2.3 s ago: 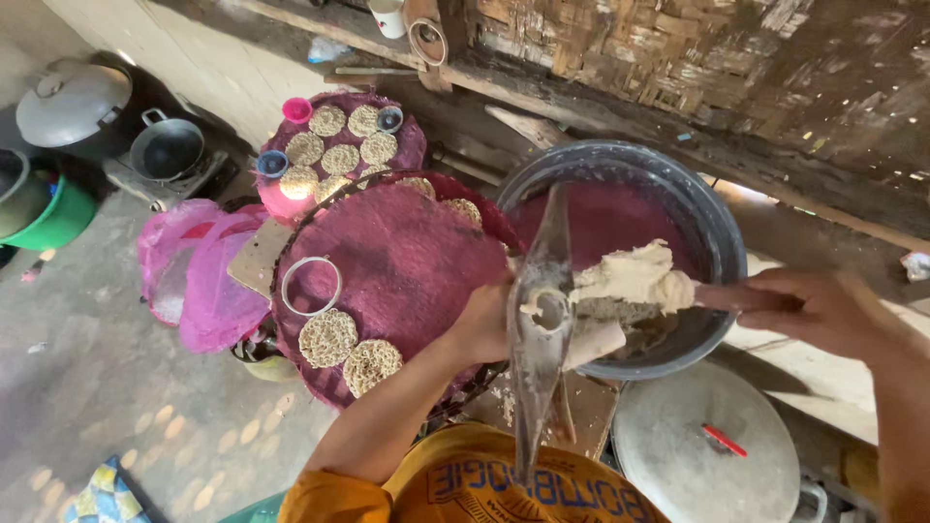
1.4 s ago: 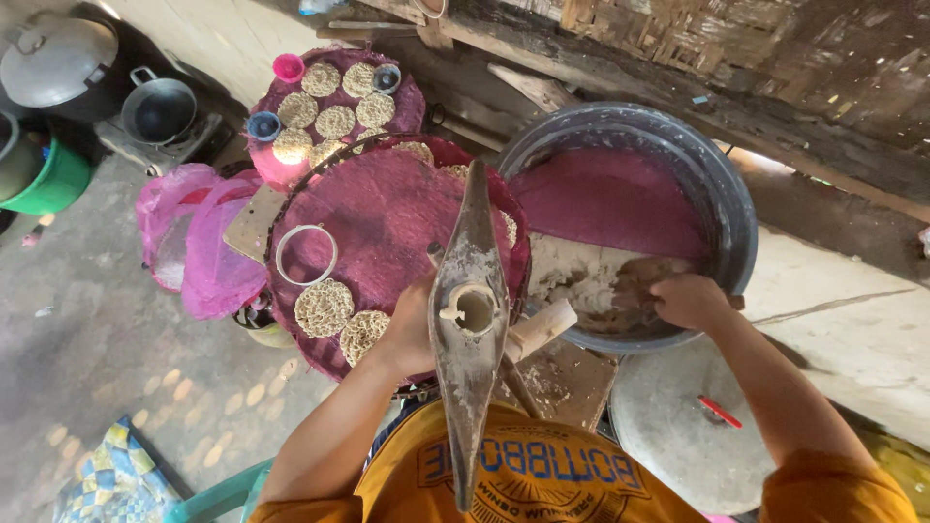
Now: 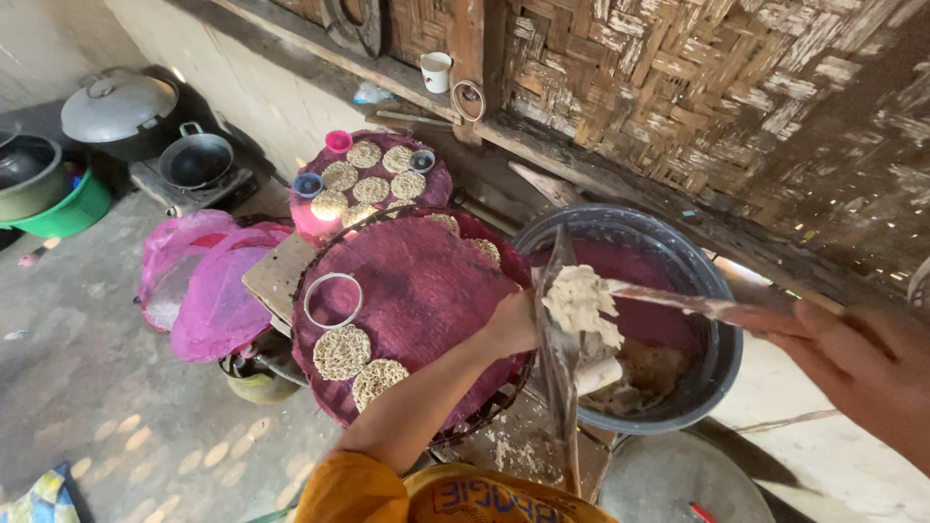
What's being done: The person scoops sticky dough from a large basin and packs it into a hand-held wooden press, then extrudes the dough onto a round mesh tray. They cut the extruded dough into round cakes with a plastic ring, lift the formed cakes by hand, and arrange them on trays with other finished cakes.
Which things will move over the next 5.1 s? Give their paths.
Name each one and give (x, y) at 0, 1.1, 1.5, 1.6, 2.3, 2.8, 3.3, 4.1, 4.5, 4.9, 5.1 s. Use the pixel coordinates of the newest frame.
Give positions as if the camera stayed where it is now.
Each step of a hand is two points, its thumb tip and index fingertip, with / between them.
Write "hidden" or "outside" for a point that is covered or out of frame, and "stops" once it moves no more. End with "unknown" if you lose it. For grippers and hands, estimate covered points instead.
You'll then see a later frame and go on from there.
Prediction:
wooden press handle with metal barrel: (559, 323) (571, 331) (571, 331) (554, 319) (569, 328) (576, 305) (572, 303) (538, 288) (433, 285) (423, 339) (399, 317)
wooden press handle with white plunger: (577, 385) (573, 400) (574, 398) (562, 389) (576, 389) (588, 367) (592, 367) (562, 363) (541, 382) (544, 309) (485, 290)
wooden spatula: (705, 308) (704, 328) (679, 319) (690, 308) (699, 315) (664, 298) (668, 354) (669, 370) (690, 420) stops
lump of sticky beige dough: (581, 302) (587, 320) (587, 318) (566, 304) (582, 315) (587, 293) (584, 288) (617, 327) hidden hidden hidden
left hand: (562, 324)/(555, 302) (565, 344)/(560, 328) (564, 346)/(559, 323) (555, 330)/(552, 307) (568, 339)/(564, 317) (570, 313)/(559, 297) (574, 303)/(562, 283) (539, 296)/(532, 280) (465, 299)/(479, 252) (430, 359)/(441, 306) (403, 324)/(406, 276)
right hand: (767, 335)/(766, 294) (735, 338)/(760, 316) (687, 333)/(688, 311) (739, 335)/(722, 303) (657, 341)/(669, 321) (687, 338)/(702, 318) (657, 351)/(673, 346) (664, 395)/(671, 375) (592, 399)/(531, 381) (581, 328)/(519, 332) (504, 303)/(465, 305)

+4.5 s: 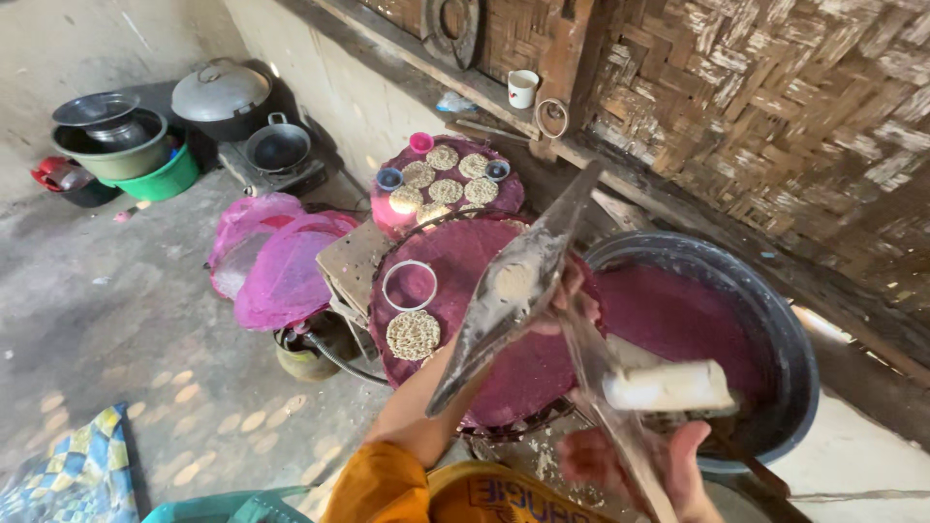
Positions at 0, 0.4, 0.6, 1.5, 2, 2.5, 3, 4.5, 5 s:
wooden press handle with metal barrel: (511, 283) (496, 333) (474, 310) (455, 299) (322, 242) (454, 314) (430, 291) (481, 278) (321, 264)
wooden press handle with white plunger: (610, 392) (620, 322) (564, 295) (485, 295) (546, 344) (505, 297) (466, 282) (513, 275) (288, 236)
white plastic ring: (408, 285) (408, 285) (408, 285) (408, 285) (408, 285) (408, 285) (408, 285) (408, 285) (438, 322)
left hand: (543, 300)/(560, 259) (501, 353)/(518, 304) (476, 317)/(487, 271) (449, 309)/(456, 283) (346, 205)/(418, 103) (436, 185)/(461, 169) (395, 175)/(415, 167) (425, 266)/(466, 222) (339, 264)/(345, 239)
right hand: (664, 416)/(598, 391) (660, 345)/(589, 342) (586, 308)/(539, 307) (455, 358)/(527, 281) (495, 360)/(509, 333) (542, 401)/(563, 398) (495, 355)/(513, 368) (474, 352)/(511, 314) (466, 322)/(479, 327)

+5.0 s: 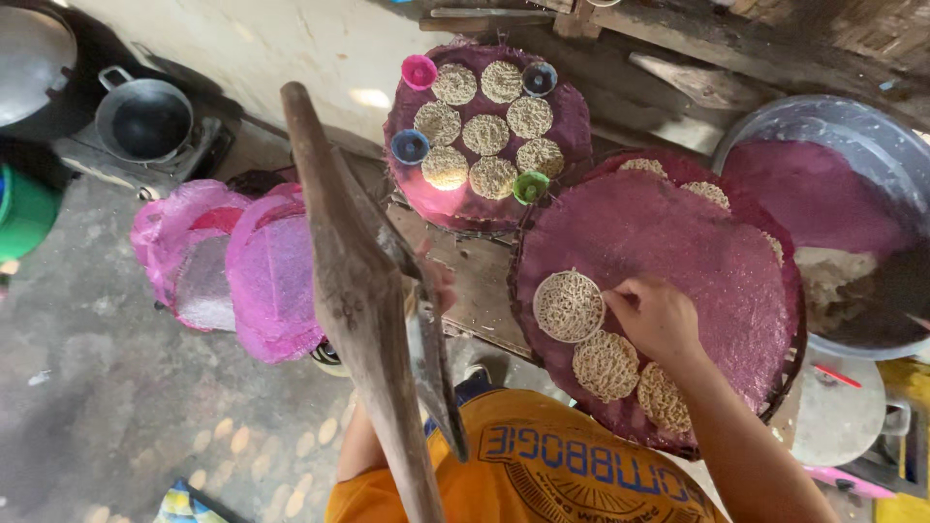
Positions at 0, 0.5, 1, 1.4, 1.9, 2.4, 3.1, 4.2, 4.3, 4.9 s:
wooden press handle with metal barrel: (421, 312) (403, 311) (395, 337) (461, 351) (681, 321) (787, 361) (732, 317) (733, 341) (730, 349) (641, 379)
wooden press handle with white plunger: (360, 298) (344, 310) (331, 337) (402, 342) (744, 317) (856, 338) (778, 307) (771, 345) (772, 350) (639, 324)
white plastic ring: (568, 307) (569, 302) (715, 326) (697, 345) (707, 348) (720, 352) stops
left hand: (444, 303)/(431, 267) (422, 317)/(407, 294) (447, 325)/(427, 310) (513, 348)/(498, 330) (687, 342)/(692, 302) (693, 162)/(791, 146) (640, 155)/(704, 137) (647, 186)/(702, 199) (646, 182)/(708, 192) (663, 345)/(655, 313)
right hand: (608, 298)/(618, 296) (603, 293)/(612, 291) (758, 328)/(768, 323) (740, 344)/(744, 339) (817, 400)/(733, 368) (908, 367)/(802, 397) (823, 334)/(789, 376) (818, 377)/(800, 404) (820, 377)/(797, 411) (757, 333)/(752, 328)

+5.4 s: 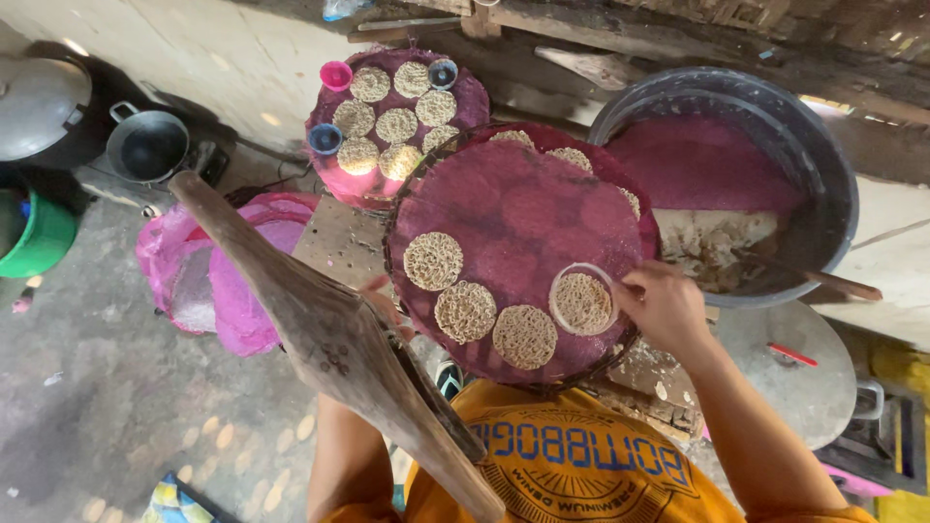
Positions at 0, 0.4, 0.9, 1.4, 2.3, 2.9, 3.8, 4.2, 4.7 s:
wooden press handle with metal barrel: (395, 346) (383, 351) (533, 327) (731, 297) (663, 214) (640, 301) (625, 287) (703, 237) (701, 225)
wooden press handle with white plunger: (337, 349) (329, 356) (367, 341) (852, 313) (814, 228) (732, 291) (698, 304) (717, 296) (705, 290)
wooden spatula: (814, 276) (814, 276) (814, 276) hidden hidden (783, 244) (790, 257) (877, 208) outside
white plastic ring: (584, 299) (525, 262) (524, 270) stops
lump of sticky beige dough: hidden hidden hidden hidden hidden (722, 242) (707, 253) (761, 211) (742, 209)
left hand: (407, 335)/(396, 314) (401, 341)/(385, 333) (428, 340)/(404, 314) (673, 323)/(686, 294) (721, 246)/(718, 180) (672, 329)/(652, 252) (662, 322)/(649, 266) (701, 258)/(698, 220) (695, 233)/(684, 214)
right hand: (614, 287)/(625, 289) (556, 243)/(564, 238) (553, 235)/(567, 220) (763, 308)/(790, 297) (754, 272)/(757, 262) (760, 262)/(747, 255) (829, 264)/(822, 259) outside/(909, 197) (904, 233)/(852, 192)

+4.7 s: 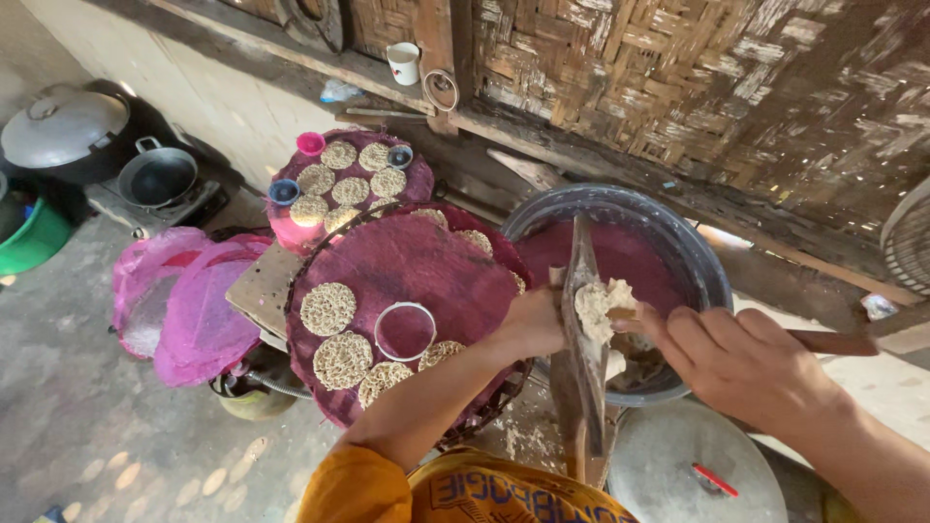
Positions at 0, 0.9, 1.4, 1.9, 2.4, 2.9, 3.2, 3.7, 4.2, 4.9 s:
wooden press handle with metal barrel: (586, 320) (596, 331) (573, 311) (573, 315) (575, 305) (551, 291) (587, 299) (566, 289) (533, 275) (342, 335)
wooden press handle with white plunger: (584, 382) (572, 389) (573, 378) (571, 388) (571, 378) (566, 359) (607, 366) (594, 367) (569, 371) (562, 345)
wooden spatula: (734, 334) (733, 328) (706, 308) (723, 335) (698, 303) (674, 309) (650, 335) (651, 349) (630, 362) hidden
lump of sticky beige dough: (602, 307) (610, 318) (589, 300) (584, 308) (586, 295) (556, 278) (594, 289) (579, 289) (580, 323) hidden
left hand: (578, 326)/(574, 307) (577, 343)/(580, 313) (570, 326)/(565, 304) (564, 326)/(561, 307) (570, 321)/(562, 296) (554, 300)/(551, 275) (580, 305)/(572, 276) (566, 290)/(557, 275) (537, 280)/(533, 272) (353, 388)/(371, 253)
right hand: (701, 344)/(657, 300) (689, 332)/(672, 313) (752, 326)/(760, 313) (681, 341)/(647, 312) (730, 318)/(731, 284) (721, 332)/(725, 303) (650, 346)/(652, 330) (641, 353)/(659, 346) (637, 367)/(646, 349) (549, 363)/(539, 290)

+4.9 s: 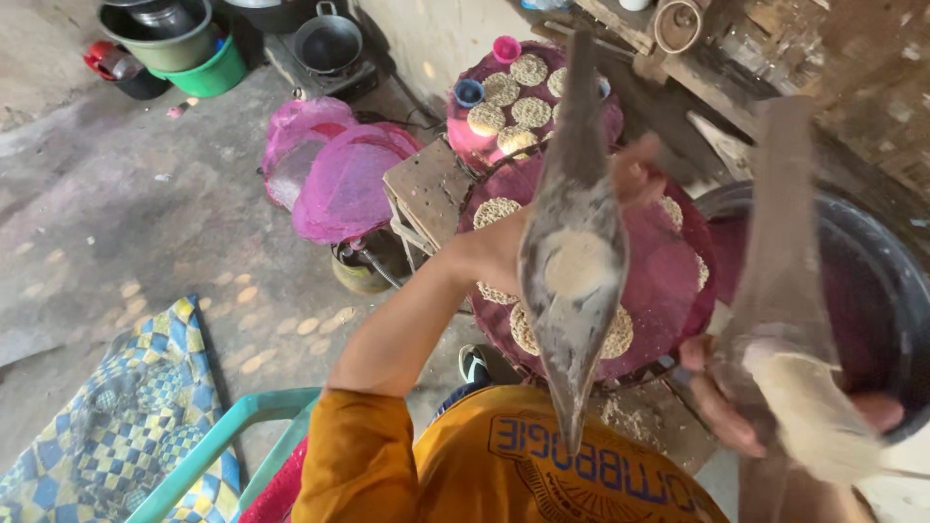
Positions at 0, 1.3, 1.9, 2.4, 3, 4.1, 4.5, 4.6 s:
wooden press handle with metal barrel: (575, 261) (615, 279) (619, 280) (595, 256) (604, 281) (600, 242) (577, 248) (585, 246)
wooden press handle with white plunger: (782, 356) (747, 278) (682, 256) (640, 238) (649, 268) (641, 230) (613, 239) (623, 238)
left hand: (573, 315)/(635, 189) (572, 177)/(619, 33) (523, 140)/(561, 134) (496, 119)/(528, 120) (514, 144)/(543, 155) (492, 95)/(556, 76) (476, 123)/(528, 108) (484, 120)/(536, 107)
right hand: (768, 369)/(767, 289) (747, 320)/(658, 309) (728, 292)/(699, 323) (690, 283)/(672, 307) (687, 322)/(678, 333) (686, 277)/(669, 303) (656, 284)/(653, 310) (663, 281)/(661, 306)

